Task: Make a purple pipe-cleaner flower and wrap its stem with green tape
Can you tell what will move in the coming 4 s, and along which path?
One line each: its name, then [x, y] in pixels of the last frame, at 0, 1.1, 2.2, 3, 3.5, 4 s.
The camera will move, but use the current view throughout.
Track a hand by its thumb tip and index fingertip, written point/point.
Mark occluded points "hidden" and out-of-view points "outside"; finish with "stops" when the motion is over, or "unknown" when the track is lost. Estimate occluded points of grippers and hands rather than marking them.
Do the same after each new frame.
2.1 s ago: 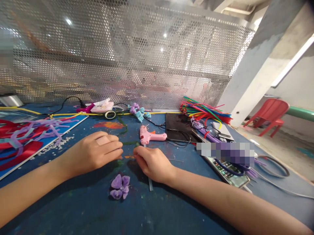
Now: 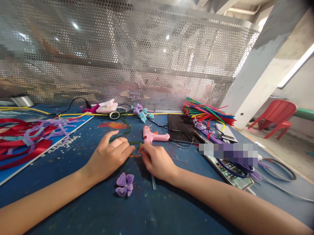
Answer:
blue-handled scissors: [229, 164] [234, 158] [185, 133] stops
green floral tape: [127, 134] [123, 133] [122, 131] [122, 129] [118, 134] [116, 136]
thin stem wire: [175, 159] [163, 155] [163, 155] hidden hidden hidden
left hand: [130, 148]/[132, 149] [126, 150]/[130, 150] [126, 151]/[130, 151] [131, 147]/[138, 146] [141, 142]/[144, 144] [143, 147]/[145, 146]
right hand: [144, 154]/[140, 153] [224, 137]/[226, 144] [173, 124]/[173, 125] [152, 150]/[152, 153] [147, 146]/[145, 148] [147, 148]/[145, 151]

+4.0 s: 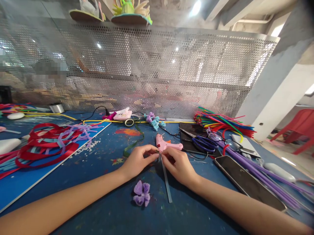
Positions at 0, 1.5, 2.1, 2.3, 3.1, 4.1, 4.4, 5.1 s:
green floral tape: [135, 143] [137, 143] [140, 142] [136, 146] [134, 148] [145, 141] [149, 136] [150, 135]
thin stem wire: hidden hidden hidden hidden [164, 160] [162, 154] [160, 159] [161, 158]
left hand: [160, 155]/[161, 154] [160, 154]/[159, 159] [161, 155]/[160, 158] [162, 159]/[161, 161] [160, 159]/[162, 162] [165, 154]/[162, 162] [157, 158]/[162, 163] [157, 158]/[163, 160]
right hand: [163, 156]/[162, 159] [160, 155]/[159, 163] [161, 155]/[164, 163] [163, 160]/[164, 164] [164, 160]/[163, 166] [165, 161]/[166, 165] [162, 163]/[162, 169] [164, 161]/[172, 166]

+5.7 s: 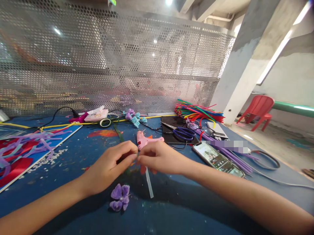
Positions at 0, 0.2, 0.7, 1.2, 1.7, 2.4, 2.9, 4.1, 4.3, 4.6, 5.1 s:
green floral tape: [121, 136] [119, 136] [115, 139] [114, 138] [117, 142] [113, 159] [113, 156] [110, 156] [111, 156] [111, 151] [109, 148]
thin stem wire: [138, 155] [136, 157] [137, 151] [137, 156] [138, 155] [136, 144] [130, 142] [128, 148] [128, 149] [128, 148] [128, 156]
left hand: [136, 155]/[135, 162] [130, 157]/[133, 162] [137, 150]/[137, 155] [133, 152]/[134, 155] [139, 154]/[140, 163] [122, 136]/[121, 137] [106, 127]/[108, 130] [108, 128]/[110, 131] [108, 128]/[111, 130] [109, 130]/[110, 132] [109, 129]/[113, 126]
right hand: [139, 160]/[140, 168] [138, 159]/[135, 168] [144, 158]/[143, 167] [137, 156]/[136, 163] [143, 160]/[148, 171] [141, 147]/[139, 161] [140, 151]/[144, 162] [138, 148]/[135, 161] [136, 151]/[136, 160] [135, 153]/[138, 163] [133, 161]/[132, 166]

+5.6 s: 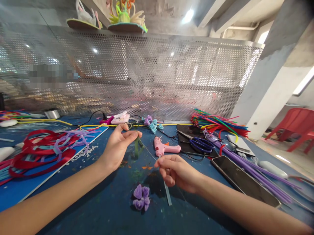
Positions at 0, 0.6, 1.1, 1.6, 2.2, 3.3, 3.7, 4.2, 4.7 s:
green floral tape: [137, 147] [136, 156] [136, 158] [137, 140] [126, 167] [143, 159] [144, 156] [146, 154] [143, 155]
thin stem wire: [154, 157] [153, 156] [154, 156] [132, 182] [149, 165] [170, 200] [169, 195] [167, 193] [187, 167]
left hand: [139, 134]/[130, 131] [139, 135]/[132, 130] [139, 137]/[133, 133] [151, 150]/[142, 145] [148, 170]/[144, 157] [166, 205]/[163, 220] [165, 200]/[174, 200] [160, 194]/[161, 196] [114, 147]/[113, 147]
right hand: [158, 161]/[156, 167] [157, 161]/[158, 167] [159, 161]/[159, 167] [150, 146]/[145, 147] [154, 166]/[152, 167] [173, 205]/[175, 215] [171, 189]/[182, 219] [175, 193]/[170, 197] [191, 168]/[188, 170]

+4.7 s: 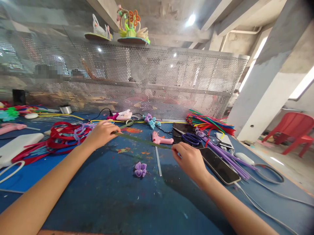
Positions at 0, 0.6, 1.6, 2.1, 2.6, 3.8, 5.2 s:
green floral tape: [142, 140] [150, 157] [130, 143] stops
thin stem wire: [173, 149] [171, 145] [160, 155] [162, 155] [149, 136] [153, 143] [155, 146]
left hand: [121, 135]/[120, 135] [153, 143]/[158, 141] [162, 151]/[161, 156] [163, 152]/[161, 155] [162, 151]/[160, 155] stops
right hand: [175, 149]/[173, 151] [176, 149]/[173, 148] [163, 156]/[164, 159] [168, 157]/[166, 159] [161, 156]/[165, 163] [166, 159]/[165, 164] [166, 151]/[166, 165]

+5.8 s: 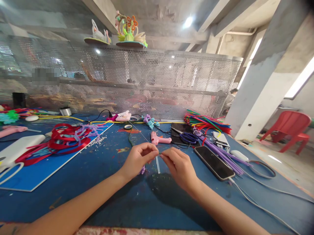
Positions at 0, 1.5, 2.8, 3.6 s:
right hand: [162, 156]/[161, 159] [165, 152]/[164, 156] [163, 148]/[163, 162] [163, 151]/[163, 163]

